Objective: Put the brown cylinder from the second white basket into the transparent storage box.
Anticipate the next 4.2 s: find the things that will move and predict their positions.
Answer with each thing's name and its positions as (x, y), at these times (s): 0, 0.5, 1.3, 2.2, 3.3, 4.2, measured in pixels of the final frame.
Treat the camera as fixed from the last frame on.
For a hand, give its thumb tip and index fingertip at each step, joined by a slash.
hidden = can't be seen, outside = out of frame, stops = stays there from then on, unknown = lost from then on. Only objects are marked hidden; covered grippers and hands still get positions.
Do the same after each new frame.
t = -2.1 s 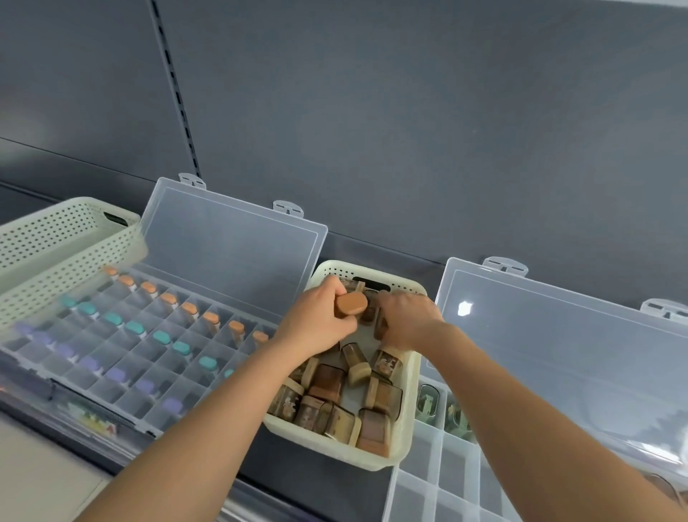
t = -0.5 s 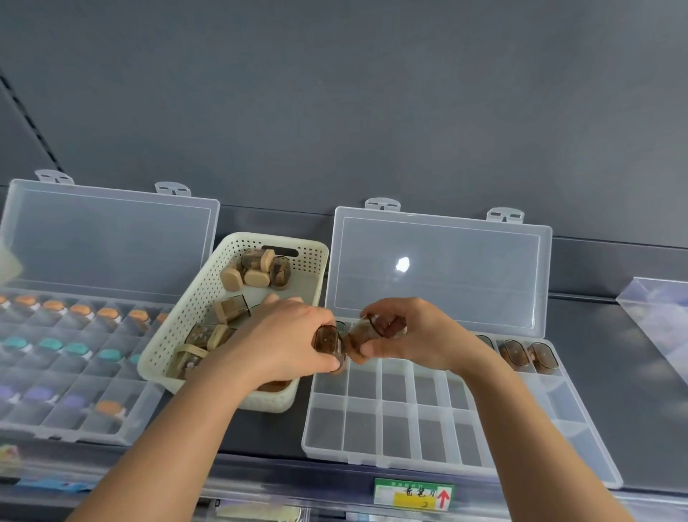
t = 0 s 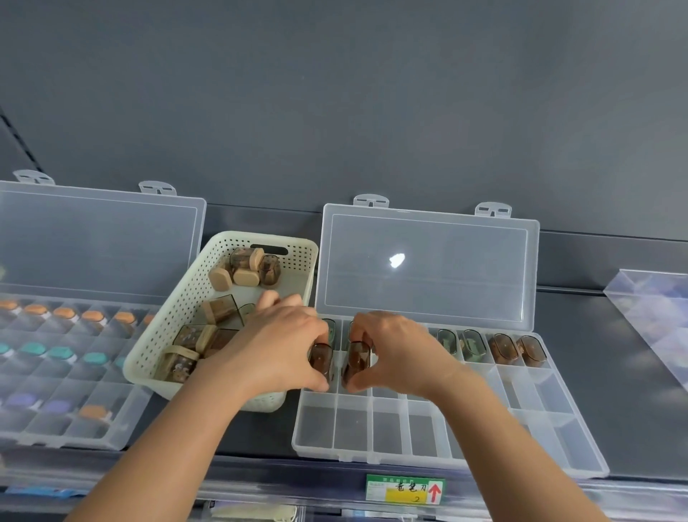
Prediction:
brown translucent sharpener: (320, 360) (322, 370) (321, 377) stops
brown translucent sharpener: (357, 360) (353, 371) (351, 380) stops
brown translucent sharpener: (220, 342) (220, 342) (230, 340) (216, 318) (274, 257) (383, 341)
brown translucent sharpener: hidden hidden (266, 378) (250, 360) (316, 293) (416, 348)
left hand: (338, 381)/(325, 346) (342, 386)/(326, 353) (239, 343)/(238, 323) (235, 325)/(225, 312) (285, 270)/(279, 236) (400, 369)/(398, 326)
right hand: (343, 384)/(359, 346) (339, 385)/(348, 358) (248, 361)/(260, 350) (237, 376)/(248, 341) (322, 304)/(317, 277) (410, 370)/(420, 335)

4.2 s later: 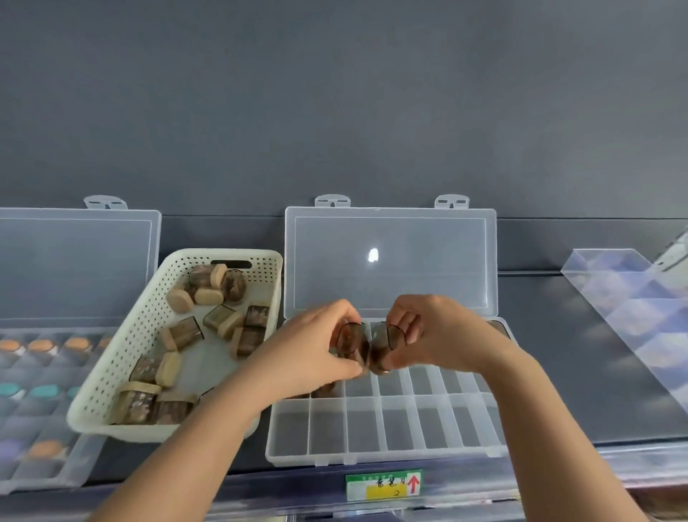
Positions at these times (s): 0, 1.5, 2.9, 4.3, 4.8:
brown translucent sharpener: (350, 341) (357, 376) stops
brown translucent sharpener: (385, 344) (391, 375) hidden (390, 379) (390, 379)
brown translucent sharpener: (181, 298) (181, 298) (206, 301) (318, 287) (433, 349)
brown translucent sharpener: (233, 285) (233, 285) (234, 263) (359, 282) (467, 343)
left hand: (370, 367)/(365, 324) (372, 369)/(366, 340) (196, 302)/(196, 260) (336, 303)/(327, 269) (446, 367)/(441, 326)
right hand: (380, 367)/(387, 332) (380, 374)/(384, 346) (230, 279)/(229, 249) (358, 295)/(360, 262) (461, 363)/(461, 325)

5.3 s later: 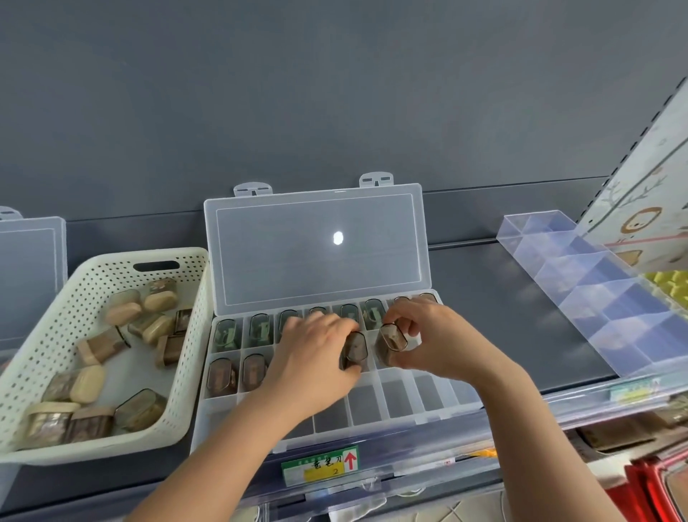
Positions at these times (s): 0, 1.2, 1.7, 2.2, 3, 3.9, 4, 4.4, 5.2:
brown translucent sharpener: (355, 350) hidden (337, 356) stops
brown translucent sharpener: (391, 340) (348, 357) stops
brown translucent sharpener: (90, 424) hidden (91, 423) (77, 397) (253, 299) (443, 332) (442, 332) (443, 335) (358, 357)
brown translucent sharpener: (171, 350) (171, 350) (165, 356) (140, 321) (327, 280) (450, 328) (448, 331) (443, 340) (445, 339)
left hand: (367, 355)/(363, 316) (143, 355)/(151, 352) (99, 431)/(108, 405) (120, 379)/(121, 350) (297, 314)/(285, 279) (429, 344)/(427, 312) (429, 348)/(424, 323) (435, 344)/(424, 323) (261, 308)/(260, 294)
right hand: (386, 354)/(381, 324) (189, 338)/(184, 323) (168, 345)/(172, 332) (133, 346)/(123, 304) (324, 295)/(327, 255) (446, 338)/(436, 308) (444, 342)/(433, 313) (439, 341)/(424, 320) (285, 310)/(276, 295)

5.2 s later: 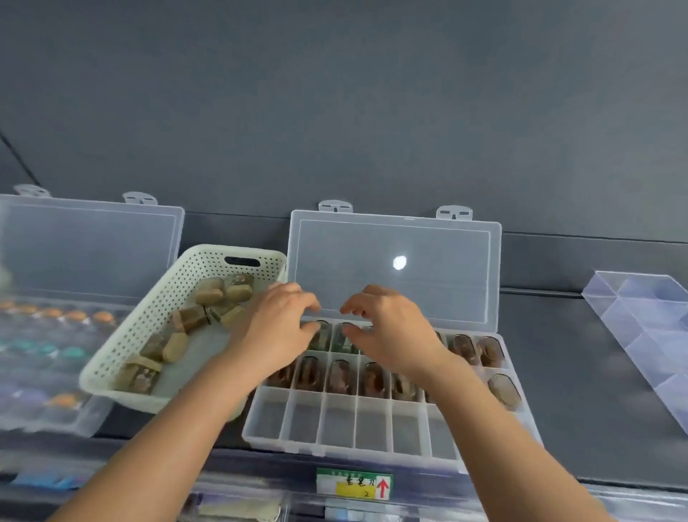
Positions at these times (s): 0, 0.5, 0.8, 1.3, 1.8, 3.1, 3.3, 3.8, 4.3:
tan translucent sharpener: (140, 376) (153, 371) (160, 368) (172, 364) (201, 315) (261, 414) stops
tan translucent sharpener: (205, 388) (204, 389) (200, 361) (207, 327) (239, 308) (300, 418) (300, 418) (298, 423) (298, 423)
left hand: (322, 315)/(323, 302) (134, 370)/(145, 370) (150, 384)/(166, 363) (199, 373)/(191, 353) (216, 329)/(221, 296) (279, 433)/(295, 382) (277, 425)/(294, 384) (200, 327)/(203, 314) (176, 335)/(182, 320)
right hand: (344, 321)/(338, 306) (202, 389)/(207, 373) (201, 362)/(209, 354) (219, 339)/(198, 302) (231, 322)/(247, 284) (276, 438)/(290, 393) (277, 434)/(292, 394) (220, 338)/(233, 311) (209, 323)/(218, 305)

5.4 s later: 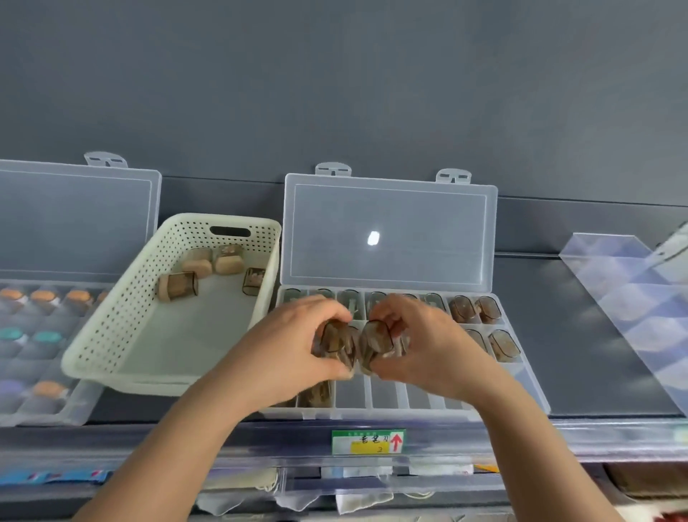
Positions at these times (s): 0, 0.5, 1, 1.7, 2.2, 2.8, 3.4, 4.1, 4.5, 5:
tan translucent sharpener: (338, 342) (358, 383) (352, 383) stops
tan translucent sharpener: (375, 342) (388, 379) (386, 383) hidden hidden (386, 387) stops
brown translucent sharpener: (177, 285) (177, 285) (177, 285) (191, 284) (201, 283) (270, 271) (419, 355) (418, 383) (418, 385) (421, 388)
tan translucent sharpener: (254, 281) (254, 281) (254, 281) (250, 281) (230, 267) (316, 261) (454, 350) (452, 382) (451, 386) (451, 391)
left hand: (357, 367)/(364, 315) (377, 409)/(377, 356) (373, 389)/(377, 351) (177, 285)/(193, 271) (189, 293)/(190, 274) (287, 285)/(286, 231) (438, 380)/(447, 335) (448, 405)/(439, 349) (445, 393)/(439, 349) (372, 315)/(364, 288)
right hand: (365, 363)/(368, 321) (377, 390)/(379, 349) (379, 385)/(376, 360) (240, 273)/(247, 259) (226, 272)/(227, 261) (297, 275)/(304, 244) (451, 371)/(454, 330) (453, 394)/(450, 357) (450, 398)/(448, 367) (387, 309)/(390, 294)

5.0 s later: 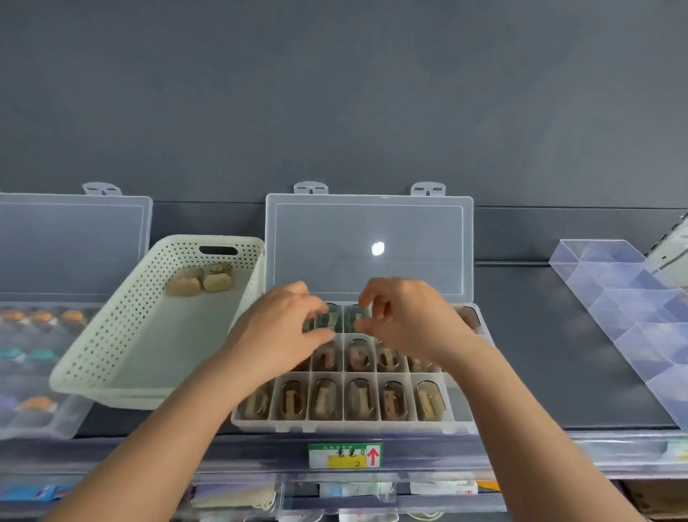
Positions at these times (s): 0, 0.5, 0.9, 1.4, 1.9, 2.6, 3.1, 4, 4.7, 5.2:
brown translucent sharpener: (184, 283) (186, 290) (188, 295) (190, 302) (227, 283) (284, 305) (299, 296) (463, 385) (452, 395) (455, 397)
tan translucent sharpener: (217, 278) (217, 278) (205, 284) (208, 284) (244, 250) (336, 284) (337, 270) (504, 379) (488, 396) (490, 396)
left hand: (340, 326)/(335, 301) (173, 296)/(195, 277) (198, 293)/(189, 281) (186, 308)/(200, 291) (239, 297)/(236, 268) (296, 314)/(289, 290) (310, 304)/(303, 277) (495, 409)/(476, 362) (482, 411)/(465, 367) (456, 356)/(454, 336)
right hand: (353, 321)/(358, 305) (220, 288)/(216, 270) (204, 279)/(210, 278) (213, 292)/(211, 273) (265, 269)/(262, 251) (333, 296)/(332, 267) (330, 276)/(335, 253) (492, 395)/(497, 356) (484, 400)/(481, 373) (477, 350)/(472, 333)

